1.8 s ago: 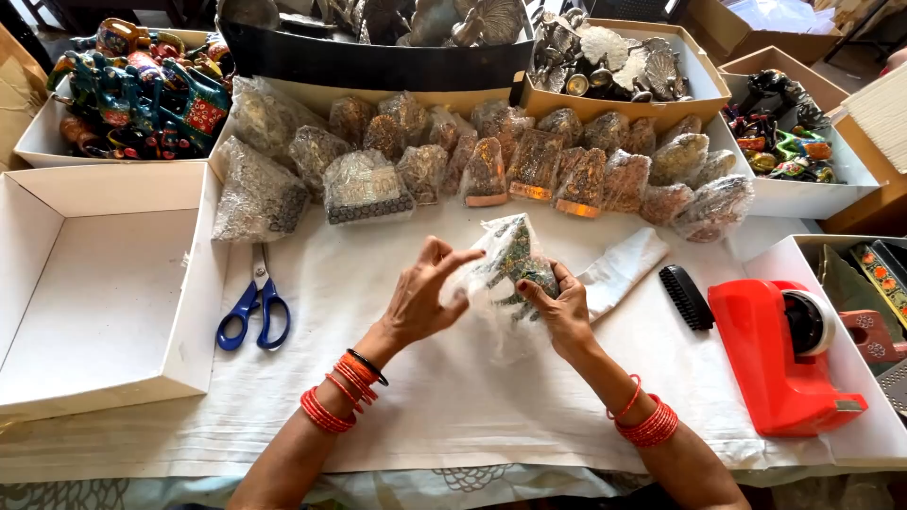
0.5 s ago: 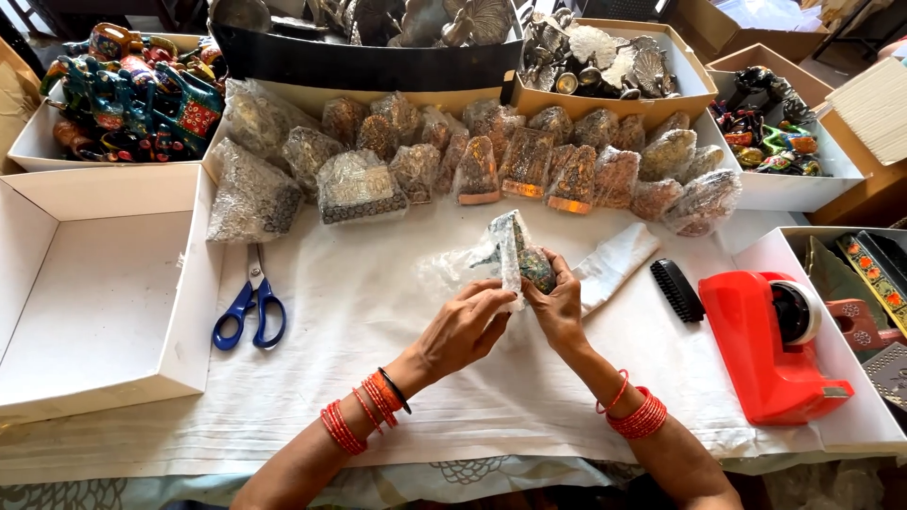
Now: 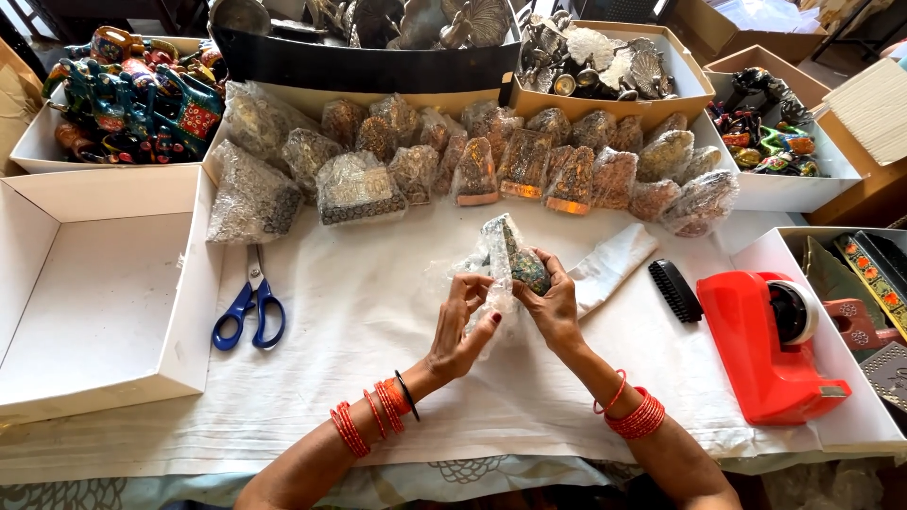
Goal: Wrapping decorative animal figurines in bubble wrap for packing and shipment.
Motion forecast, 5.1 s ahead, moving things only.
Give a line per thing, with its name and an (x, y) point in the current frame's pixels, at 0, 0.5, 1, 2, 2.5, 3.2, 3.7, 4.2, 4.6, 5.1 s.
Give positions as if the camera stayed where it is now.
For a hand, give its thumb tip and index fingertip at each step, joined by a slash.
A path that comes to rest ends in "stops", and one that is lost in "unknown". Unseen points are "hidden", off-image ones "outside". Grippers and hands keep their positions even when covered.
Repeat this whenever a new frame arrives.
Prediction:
green painted animal figurine: (519, 264) (515, 264) (503, 263) (462, 262) (470, 267) (485, 272) stops
clear bubble wrap sheet: (489, 276) (480, 287) (477, 289) (466, 265) (480, 268) (491, 266) (488, 267) stops
left hand: (497, 317)/(488, 286) (504, 302)/(503, 292) (506, 301)/(495, 296) (480, 290)/(449, 263) (488, 298)/(459, 269) (491, 300)/(473, 269) (492, 305)/(475, 258) (489, 303)/(467, 252) (461, 274)/(470, 260) (471, 281)/(481, 253)
right hand: (508, 281)/(524, 250) (508, 282)/(523, 251) (515, 288)/(512, 254) (491, 313)/(498, 272) (495, 295)/(510, 267) (520, 281)/(519, 281) (505, 295)/(502, 277) (494, 296)/(495, 270) (494, 299)/(484, 268) (510, 299)/(484, 272)

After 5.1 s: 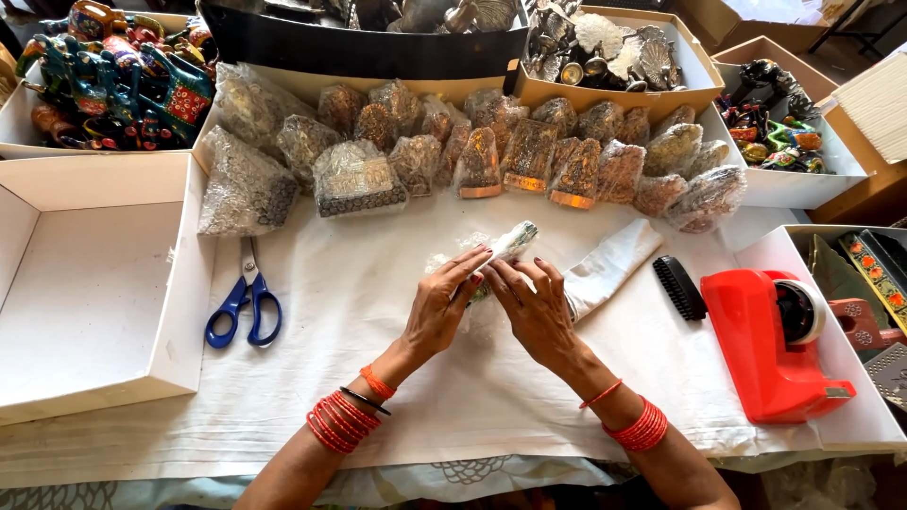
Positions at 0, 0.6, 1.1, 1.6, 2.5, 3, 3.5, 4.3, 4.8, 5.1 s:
green painted animal figurine: (492, 265) (495, 263) (496, 265) (498, 262) (456, 263) (462, 272) (454, 260) (480, 278) (493, 278) (493, 278)
clear bubble wrap sheet: (488, 265) (491, 260) (492, 266) (491, 263) (466, 252) (476, 267) (468, 260) (483, 273) (500, 268) (507, 262)
left hand: (477, 277)/(488, 248) (490, 289)/(495, 269) (494, 283)/(473, 252) (494, 287)/(481, 258) (424, 248)/(443, 240) (432, 261)/(455, 257) (420, 250)/(449, 245) (468, 276)/(471, 265) (435, 250)/(411, 222) (486, 304)/(467, 272)
right hand: (515, 295)/(489, 267) (506, 290)/(499, 271) (500, 292)/(497, 273) (502, 294)/(492, 272) (541, 263)/(544, 237) (514, 283)/(530, 244) (530, 278)/(527, 275) (503, 295)/(509, 277) (565, 252)/(576, 235) (570, 245)/(577, 237)

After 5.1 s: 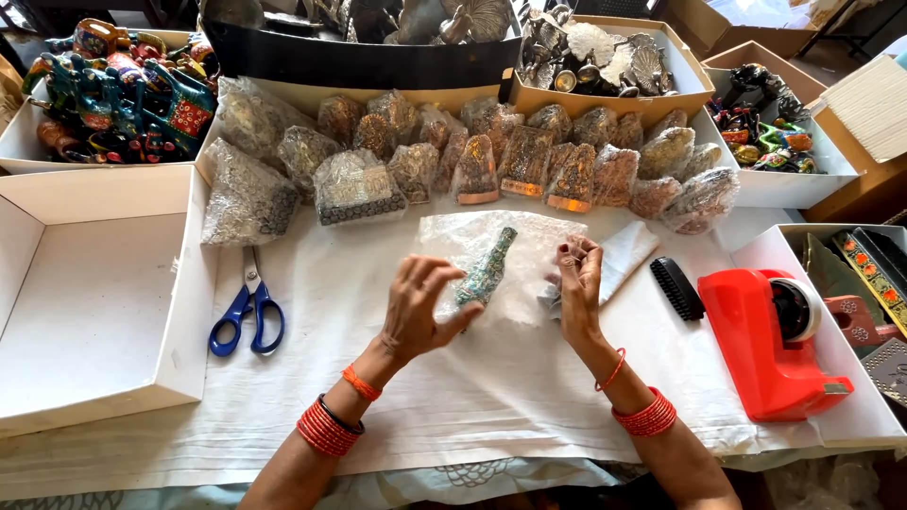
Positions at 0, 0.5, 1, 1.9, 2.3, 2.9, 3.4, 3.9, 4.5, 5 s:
clear bubble wrap sheet: (502, 266) (510, 265) (527, 225) (494, 188) (484, 214) (486, 257) (460, 255) (462, 244) (455, 245) (442, 256)
left hand: (480, 308)/(462, 277) (491, 306)/(485, 301) (525, 332)/(499, 270) (499, 197)/(490, 193) (443, 217)/(437, 212) (400, 268)/(419, 262) (405, 305)/(407, 306) (423, 310)/(426, 307) (463, 335)/(455, 310) (516, 268)/(508, 205)
right hand: (563, 248)/(570, 241) (601, 252)/(587, 248) (551, 282)/(568, 237) (567, 247)/(576, 229) (588, 249)/(585, 249) (515, 310)/(517, 311) (504, 300)/(518, 316) (512, 277)/(527, 240) (514, 287)/(515, 247) (511, 305)/(506, 283)

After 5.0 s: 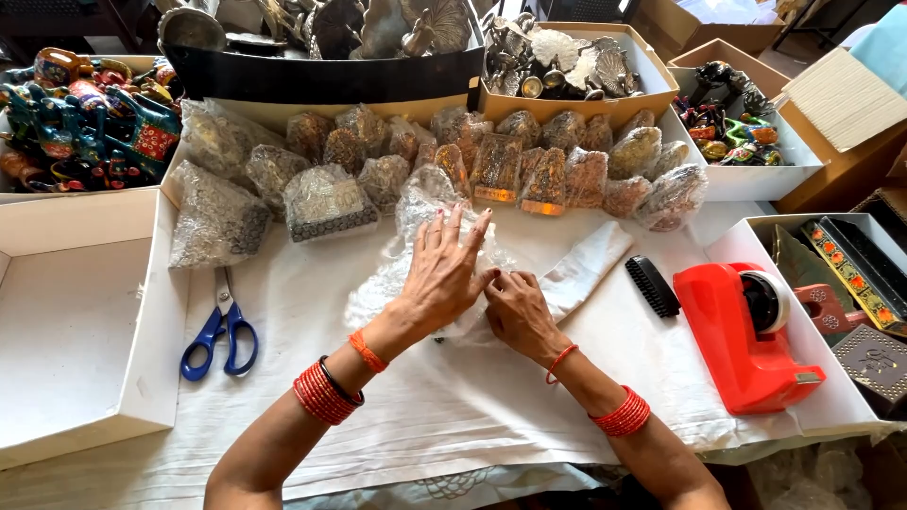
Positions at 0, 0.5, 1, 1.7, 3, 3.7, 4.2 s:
green painted animal figurine: (460, 284) (459, 282) (463, 278) (461, 276) (429, 277) (436, 284) (432, 276)
clear bubble wrap sheet: (422, 262) (466, 258) (450, 268) (472, 277) (456, 301) (445, 297) (434, 286)
left hand: (495, 270)/(483, 209) (475, 316)/(440, 255) (456, 257)/(451, 212) (474, 315)/(458, 260) (433, 309)/(436, 251) (432, 311)/(434, 261) (413, 285)/(427, 258)
right hand: (494, 308)/(488, 286) (515, 273)/(513, 235) (475, 299)/(502, 241) (461, 323)/(488, 255) (512, 244)/(516, 216) (504, 240)/(504, 230) (482, 238)/(487, 224)

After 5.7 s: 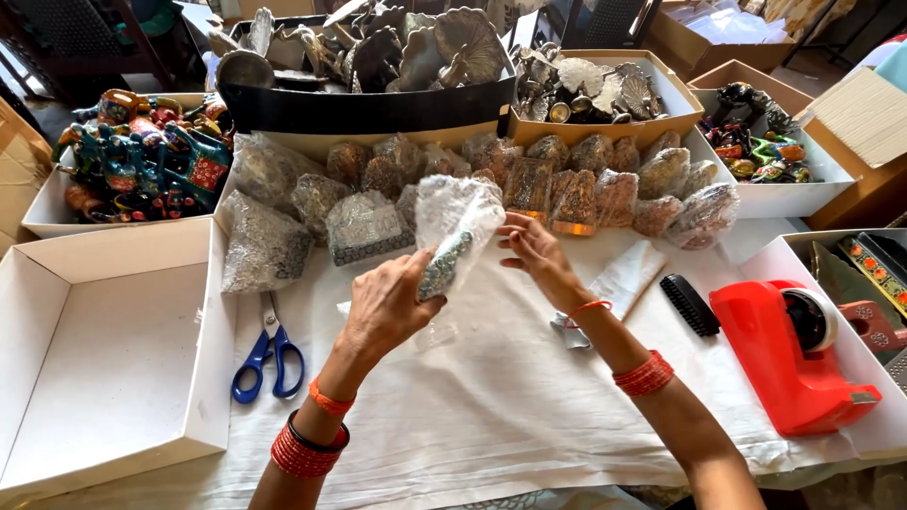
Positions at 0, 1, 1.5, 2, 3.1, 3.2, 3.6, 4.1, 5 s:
green painted animal figurine: (442, 268) (452, 295) (456, 300) (448, 285) (444, 284) (438, 283) (408, 290) stops
clear bubble wrap sheet: (456, 238) (490, 294) (501, 296) (489, 274) (494, 283) (489, 280) (454, 282) (445, 272) (398, 317)
left hand: (441, 301)/(430, 248) (454, 328)/(452, 282) (463, 330)/(455, 294) (452, 318)/(441, 271) (438, 318)/(438, 268) (427, 308)/(440, 254) (541, 356)/(524, 314) (520, 337)/(515, 322) (516, 333)/(514, 318)
right hand: (512, 234)/(502, 221) (566, 269)/(564, 265) (580, 246)/(563, 246) (545, 280)/(541, 274) (565, 300)/(560, 306) (562, 309)/(558, 313) (549, 314)/(542, 312) (539, 324)/(533, 321) (538, 312)/(529, 315)

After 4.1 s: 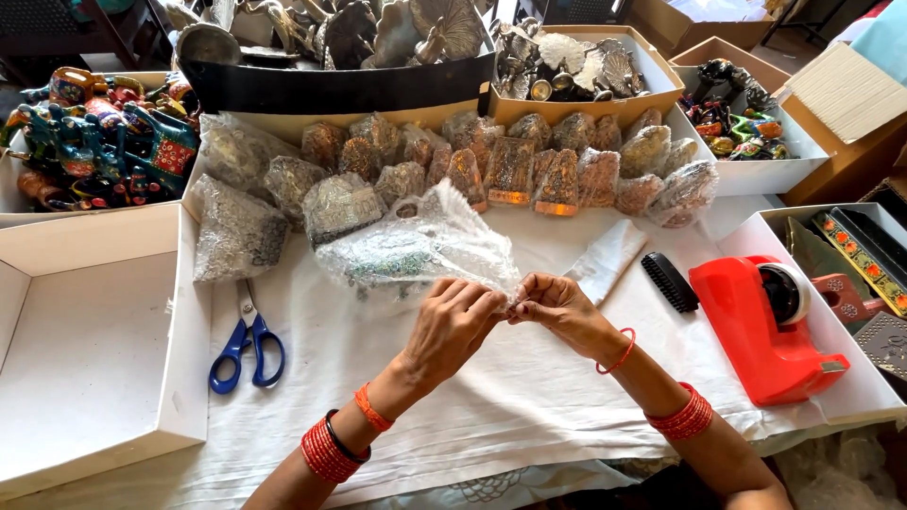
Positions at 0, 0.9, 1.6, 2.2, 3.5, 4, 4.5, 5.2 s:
clear bubble wrap sheet: (428, 252) (381, 299) (396, 297) (415, 276) (405, 311) (408, 307) (408, 307) (408, 299)
left hand: (505, 316)/(500, 301) (501, 312)/(499, 298) (485, 288)/(470, 296) (481, 300)/(477, 267) (483, 310)/(476, 307) (486, 307)/(484, 298) (488, 308)/(489, 293) (491, 311)/(495, 288)
right hand: (524, 303)/(518, 300) (522, 291)/(514, 294) (532, 271)/(526, 273) (543, 256)/(538, 254) (732, 416)/(694, 379) (748, 435)/(704, 393) stops

